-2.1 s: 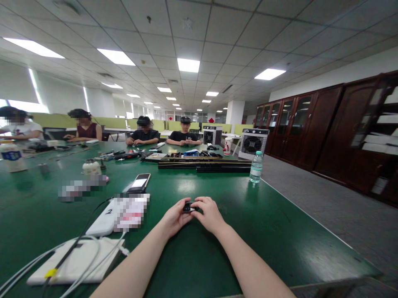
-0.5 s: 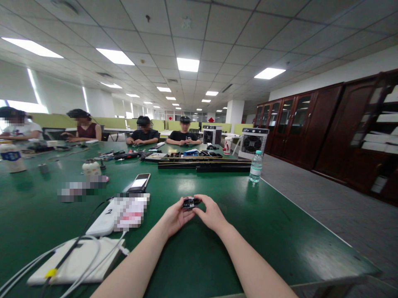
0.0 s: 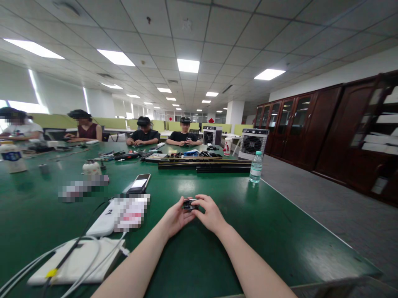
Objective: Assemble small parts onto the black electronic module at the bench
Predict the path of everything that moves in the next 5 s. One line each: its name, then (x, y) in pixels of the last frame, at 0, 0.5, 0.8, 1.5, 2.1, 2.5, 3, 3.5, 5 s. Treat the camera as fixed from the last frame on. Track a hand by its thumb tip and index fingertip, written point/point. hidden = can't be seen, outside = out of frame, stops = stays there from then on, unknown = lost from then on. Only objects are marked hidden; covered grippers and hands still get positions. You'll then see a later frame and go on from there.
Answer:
small silver metal part: (192, 207) (191, 209) (192, 210) (192, 208) (198, 200) (206, 195) (212, 191) (204, 196) (192, 210)
right hand: (195, 211)/(191, 205) (193, 213)/(190, 208) (193, 213)/(189, 208) (193, 212)/(190, 206) (200, 203)/(197, 197) (207, 197)/(204, 190) (212, 194)/(209, 187) (204, 198)/(203, 194) (194, 215)/(189, 209)

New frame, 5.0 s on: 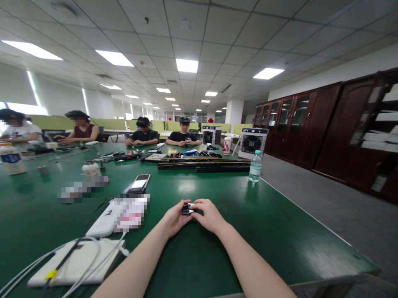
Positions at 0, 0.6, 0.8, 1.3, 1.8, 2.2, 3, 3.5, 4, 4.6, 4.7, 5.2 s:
small silver metal part: (191, 210) (190, 206) (191, 205) (192, 204) (192, 205) (193, 206) (198, 199) (206, 194) (211, 190) (202, 196) (197, 200) (193, 204)
right hand: (193, 214)/(188, 209) (196, 211)/(191, 200) (197, 209)/(192, 199) (199, 207)/(193, 198) (195, 210)/(191, 202) (195, 209)/(191, 205) (199, 202)/(196, 199) (206, 196)/(203, 190) (211, 194)/(208, 186) (201, 199)/(200, 196) (199, 202)/(197, 197) (194, 208)/(190, 202)

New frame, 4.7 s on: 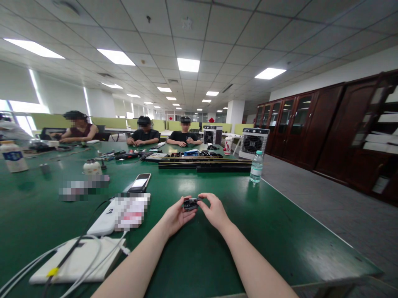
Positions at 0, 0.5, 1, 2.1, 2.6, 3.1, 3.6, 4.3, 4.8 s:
black electronic module: (190, 204) (190, 204) (189, 207) (194, 210) stops
small silver metal part: (198, 199) (194, 203) (194, 208) (194, 212) (193, 214) (193, 213) (194, 212) (206, 198) (214, 191)
left hand: (185, 198)/(190, 197) (185, 199)/(191, 198) (188, 200)/(191, 200) (192, 214)/(191, 200) (188, 218)/(191, 206) stops
right hand: (200, 201)/(198, 197) (195, 207)/(191, 202) (194, 211)/(191, 206) (198, 217)/(193, 205) (196, 218)/(192, 206) (195, 217)/(192, 212) (195, 216)/(192, 213) (206, 200)/(203, 195) (215, 194)/(211, 188)

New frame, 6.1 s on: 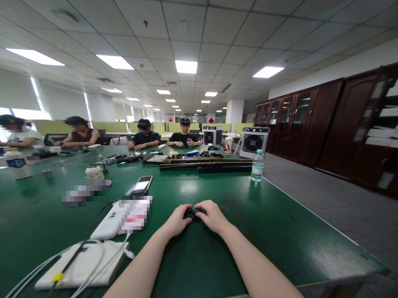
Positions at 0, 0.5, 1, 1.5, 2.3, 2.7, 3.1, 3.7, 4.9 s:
black electronic module: (192, 213) (192, 213) (195, 211) (194, 206) (193, 207) (193, 207) (193, 207) (193, 206) (190, 203)
small silver metal part: (197, 210) (195, 216) (195, 213) (195, 208) (196, 208) (197, 209) (197, 209) (200, 203) (216, 191)
left hand: (190, 220)/(193, 208) (189, 219)/(193, 207) (188, 216)/(193, 204) (189, 212)/(192, 200) (193, 213)/(192, 202) (194, 213)/(193, 202) (194, 213)/(193, 202) (192, 213)/(192, 202) (189, 210)/(189, 199)
right hand: (197, 214)/(193, 210) (198, 219)/(193, 213) (201, 216)/(197, 204) (200, 211)/(197, 203) (198, 212)/(195, 205) (198, 212)/(195, 207) (198, 213)/(195, 208) (201, 205)/(198, 202) (216, 194)/(213, 187)

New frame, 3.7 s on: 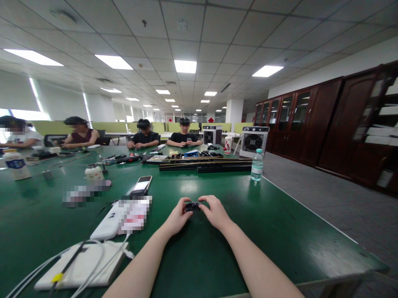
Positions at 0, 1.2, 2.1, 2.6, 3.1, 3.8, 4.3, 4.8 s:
small silver metal part: (200, 203) (216, 190) (196, 205) (196, 209) (196, 209) (196, 209) stops
right hand: (201, 205)/(198, 201) (216, 193)/(213, 187) (197, 209)/(193, 205) stops

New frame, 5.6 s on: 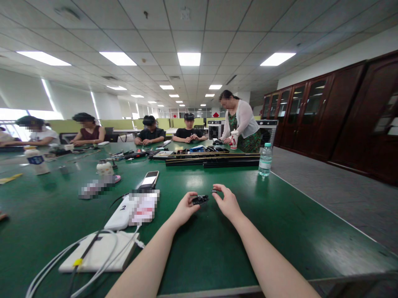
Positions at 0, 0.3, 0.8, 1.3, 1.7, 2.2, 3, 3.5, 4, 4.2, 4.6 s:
small silver metal part: (215, 190) (218, 188) (222, 187) (220, 187) (210, 195) (204, 199) stops
right hand: (214, 193)/(212, 187) (218, 191)/(216, 184) (221, 189)/(219, 182) (220, 189)/(218, 183) (210, 198)/(209, 194) (205, 203)/(202, 198) (206, 207)/(202, 197) (207, 204)/(203, 196) stops

